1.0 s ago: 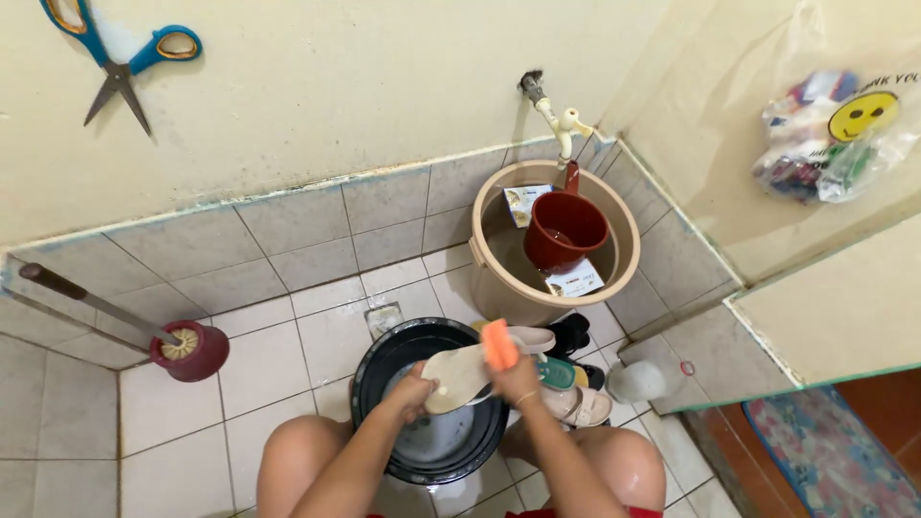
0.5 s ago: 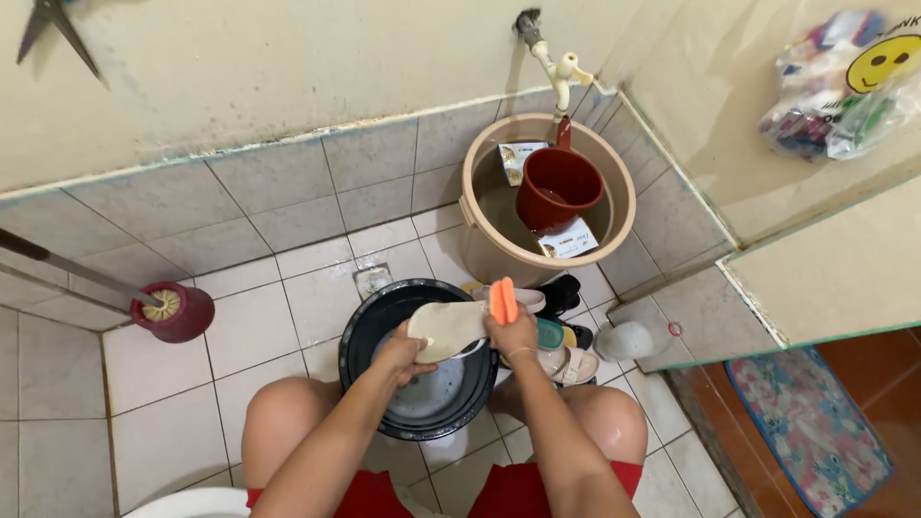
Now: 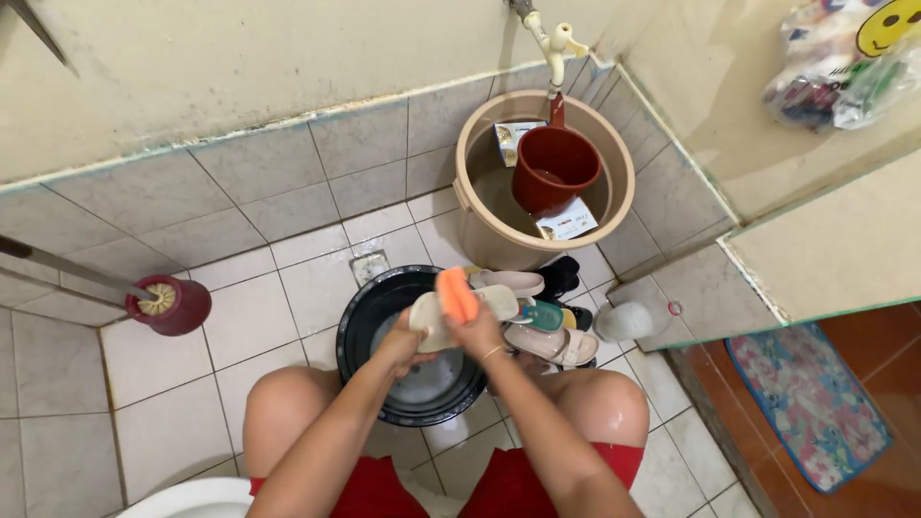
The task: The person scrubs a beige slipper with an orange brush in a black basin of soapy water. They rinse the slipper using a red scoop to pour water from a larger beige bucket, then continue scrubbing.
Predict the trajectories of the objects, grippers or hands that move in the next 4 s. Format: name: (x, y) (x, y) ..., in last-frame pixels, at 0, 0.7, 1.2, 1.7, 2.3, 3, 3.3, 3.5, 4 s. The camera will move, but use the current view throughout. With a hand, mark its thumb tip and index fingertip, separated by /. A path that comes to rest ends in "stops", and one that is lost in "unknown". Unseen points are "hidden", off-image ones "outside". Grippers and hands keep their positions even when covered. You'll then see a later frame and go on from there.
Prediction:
beige flip-flop with patterned top: (458, 315) (461, 323) (457, 322) (457, 307) (471, 299) (424, 342) (419, 337) (417, 366) (421, 367)
orange scrub brush: (456, 295) (484, 302) (514, 290) (509, 277) (432, 315) (465, 318) (470, 320) (441, 333) (470, 324)
left hand: (429, 333)/(426, 309) (422, 324)/(425, 309) (419, 323)/(423, 310) (430, 328)/(428, 309) (425, 331)/(429, 315) (418, 303)/(418, 298) (412, 307)/(411, 295) (412, 314)/(410, 304) (420, 299)/(414, 297)
right hand: (445, 314)/(470, 289) (468, 315)/(483, 297) (499, 304)/(524, 289) (488, 294)/(516, 273) (436, 334)/(456, 297) (454, 344)/(468, 295) (456, 345)/(477, 293) (448, 352)/(463, 303) (476, 315)/(459, 301)

